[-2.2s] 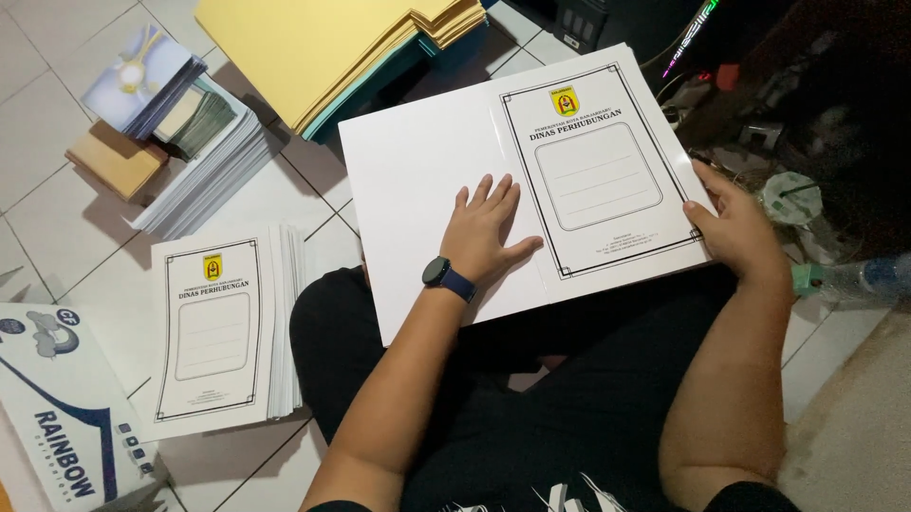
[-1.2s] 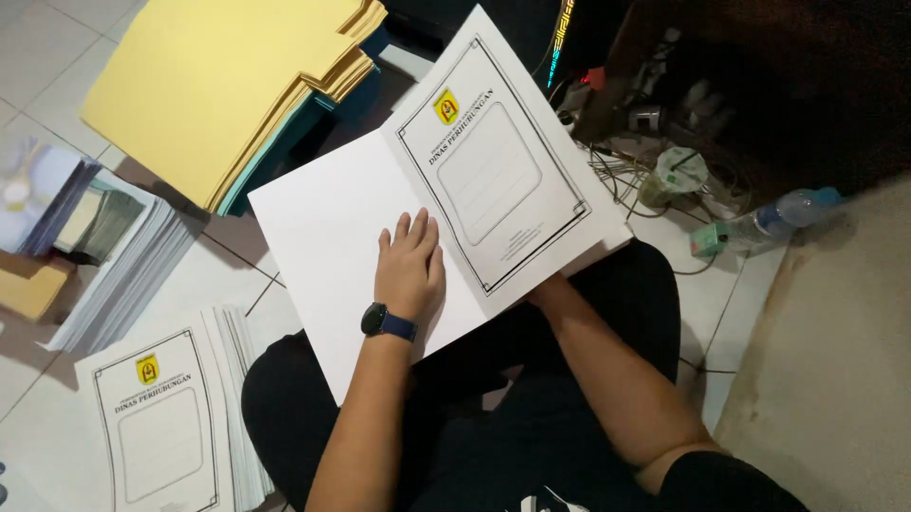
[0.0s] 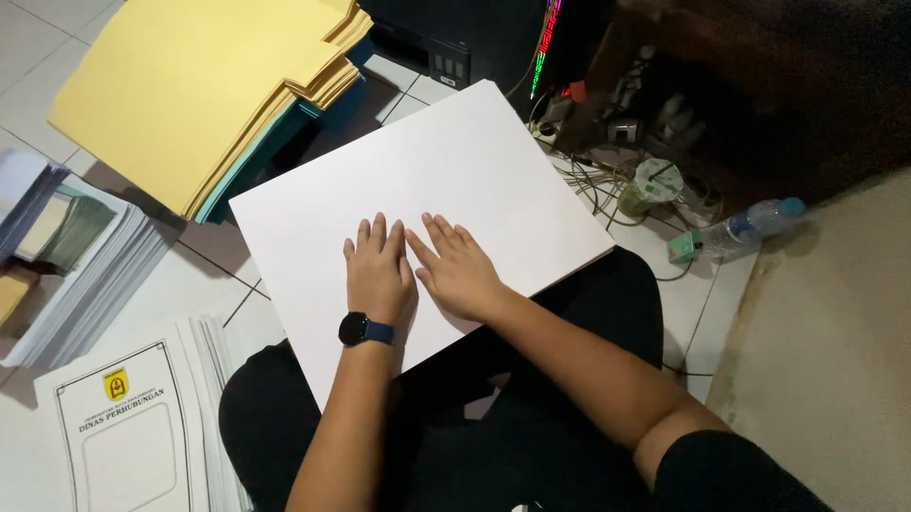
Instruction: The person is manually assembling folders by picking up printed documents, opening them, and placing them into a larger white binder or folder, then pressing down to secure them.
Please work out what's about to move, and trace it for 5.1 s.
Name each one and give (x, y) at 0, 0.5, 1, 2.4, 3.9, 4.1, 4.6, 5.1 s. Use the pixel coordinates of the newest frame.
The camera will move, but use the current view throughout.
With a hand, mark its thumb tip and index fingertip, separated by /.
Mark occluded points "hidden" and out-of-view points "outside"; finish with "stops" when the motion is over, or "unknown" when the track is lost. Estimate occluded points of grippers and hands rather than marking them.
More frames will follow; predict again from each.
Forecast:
left hand: (400, 254)/(400, 223) (381, 259)/(380, 230) (386, 257)/(377, 229) (381, 257)/(376, 228) (372, 253)/(366, 228) (372, 253)/(365, 227) (443, 249)/(430, 211) (390, 145)/(370, 123)
right hand: (419, 267)/(409, 233) (388, 221)/(385, 187) (404, 265)/(406, 223) (364, 194)/(369, 157) (391, 229)/(389, 192) (438, 302)/(432, 261) (520, 215)/(539, 174) (510, 210)/(534, 175)

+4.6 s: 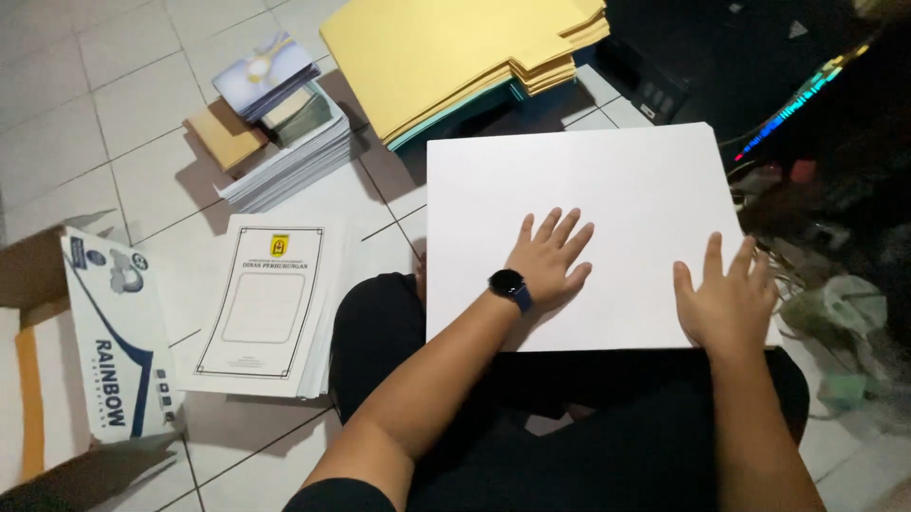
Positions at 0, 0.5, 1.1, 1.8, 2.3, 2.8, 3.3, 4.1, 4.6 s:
left hand: (589, 263)/(592, 224) (581, 150)/(570, 124) (579, 292)/(589, 260) (537, 276)/(542, 238) (589, 294)/(564, 242) (579, 258)/(582, 226) (573, 162)/(559, 137) (545, 285)/(540, 248) (549, 286)/(544, 249)
right hand: (680, 267)/(720, 237) (675, 258)/(715, 236) (673, 269)/(709, 245) (547, 176)/(553, 147) (656, 196)/(680, 173) (681, 236)/(702, 209) (686, 232)/(702, 206) (572, 258)/(568, 222) (593, 157)/(617, 135)

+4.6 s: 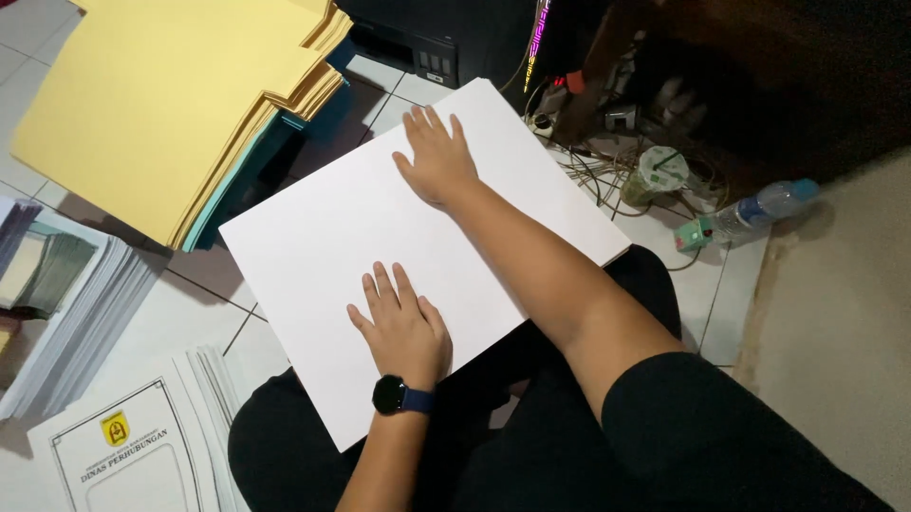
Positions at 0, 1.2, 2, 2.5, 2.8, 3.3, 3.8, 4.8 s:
left hand: (422, 300)/(397, 267) (406, 194)/(394, 166) (432, 305)/(412, 267) (419, 305)/(388, 272) (412, 307)/(380, 274) (410, 304)/(378, 273) (459, 268)/(440, 234) (429, 269)/(409, 236)
right hand: (393, 154)/(405, 119) (492, 177)/(508, 144) (485, 187)/(500, 152) (408, 256)/(390, 218) (372, 204)/(362, 170) (473, 183)/(474, 149) (490, 208)/(487, 171) (489, 205)/(489, 170)

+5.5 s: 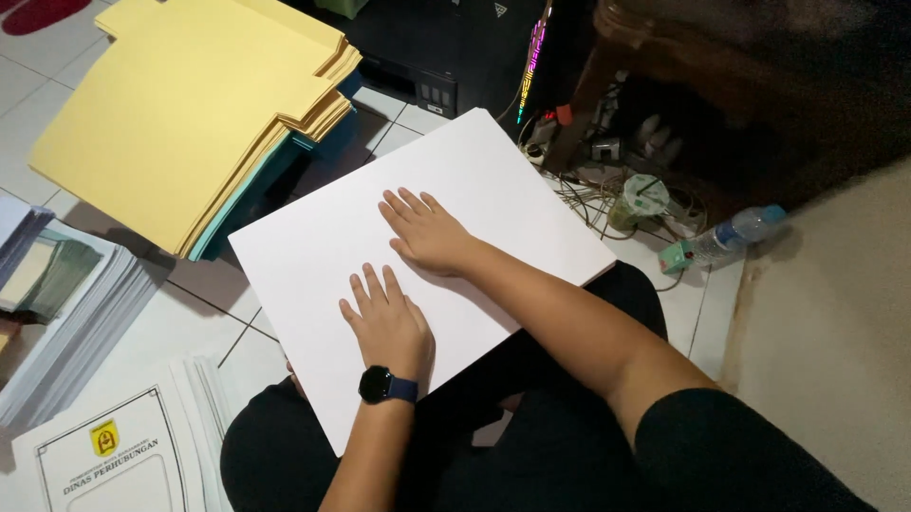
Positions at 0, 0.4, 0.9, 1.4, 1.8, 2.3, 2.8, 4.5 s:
white printed folder with yellow emblem: (114, 461) (114, 461) (114, 461) (114, 461) (114, 461) (114, 461) outside outside
left hand: (401, 301)/(384, 268) (400, 301)/(385, 268) (465, 315)/(450, 273) (397, 203)/(380, 177) (407, 213)/(383, 190) (431, 406)/(444, 372) outside outside
right hand: (391, 240)/(380, 209) (384, 185)/(385, 156) (487, 191)/(499, 159) (488, 188)/(499, 157) (486, 187)/(495, 157) (417, 339)/(404, 289) outside/(210, 497) outside

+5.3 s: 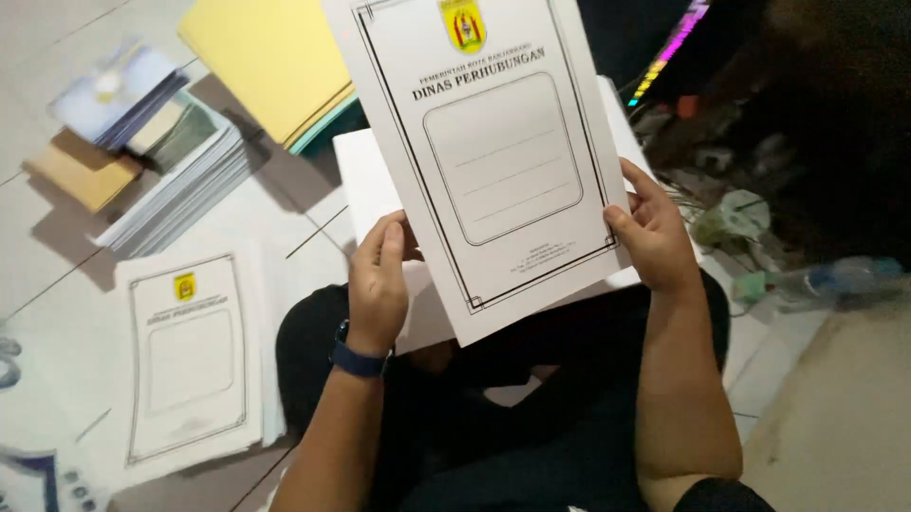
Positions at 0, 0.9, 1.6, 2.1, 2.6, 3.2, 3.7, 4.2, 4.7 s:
white printed folder with yellow emblem: (491, 149) (552, 187) (570, 194) (572, 198) (577, 195) (594, 179) (597, 173) (504, 201) (513, 207)
left hand: (396, 227)/(414, 211) (497, 212)/(493, 187) (518, 219)/(505, 190) (517, 221)/(505, 190) (517, 225)/(506, 194) (524, 226)/(516, 198) (519, 223)/(511, 192) (501, 224)/(500, 204) (370, 203)/(374, 194)
right hand: (608, 213)/(617, 162) (671, 221)/(673, 186) (677, 225)/(680, 192) (678, 223)/(680, 191) (694, 220)/(689, 192) (716, 193)/(686, 171) (561, 225)/(538, 208) (533, 229)/(507, 204) (510, 259)/(506, 217)

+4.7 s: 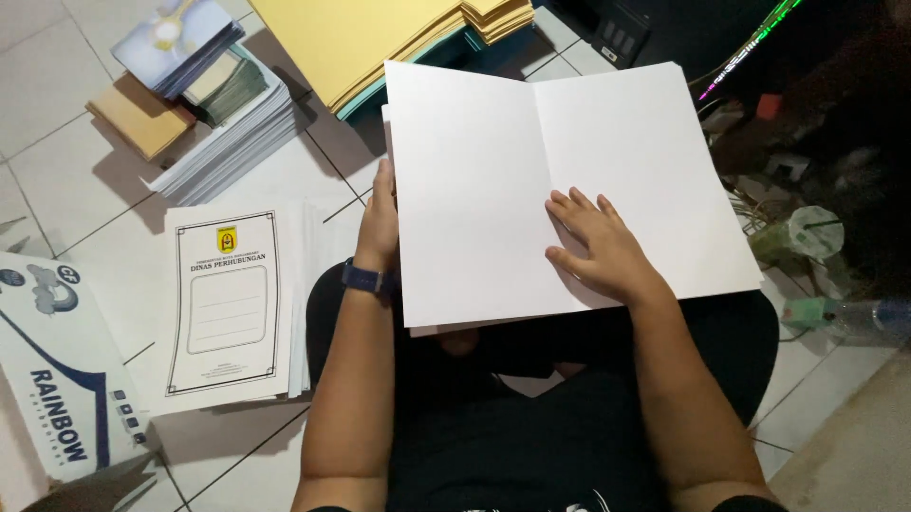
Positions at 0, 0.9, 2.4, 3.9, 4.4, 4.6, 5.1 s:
left hand: (406, 178)/(412, 169) (426, 236)/(386, 210) (552, 193)/(542, 158) (509, 173)/(501, 143) (493, 155)/(494, 124) (416, 111)/(391, 76) (487, 153)/(477, 124)
right hand: (545, 251)/(545, 206) (677, 219)/(709, 189) (564, 256)/(556, 214) (511, 142)/(522, 106) (542, 208)/(550, 170) (545, 209)/(549, 167) (524, 157)/(528, 124)

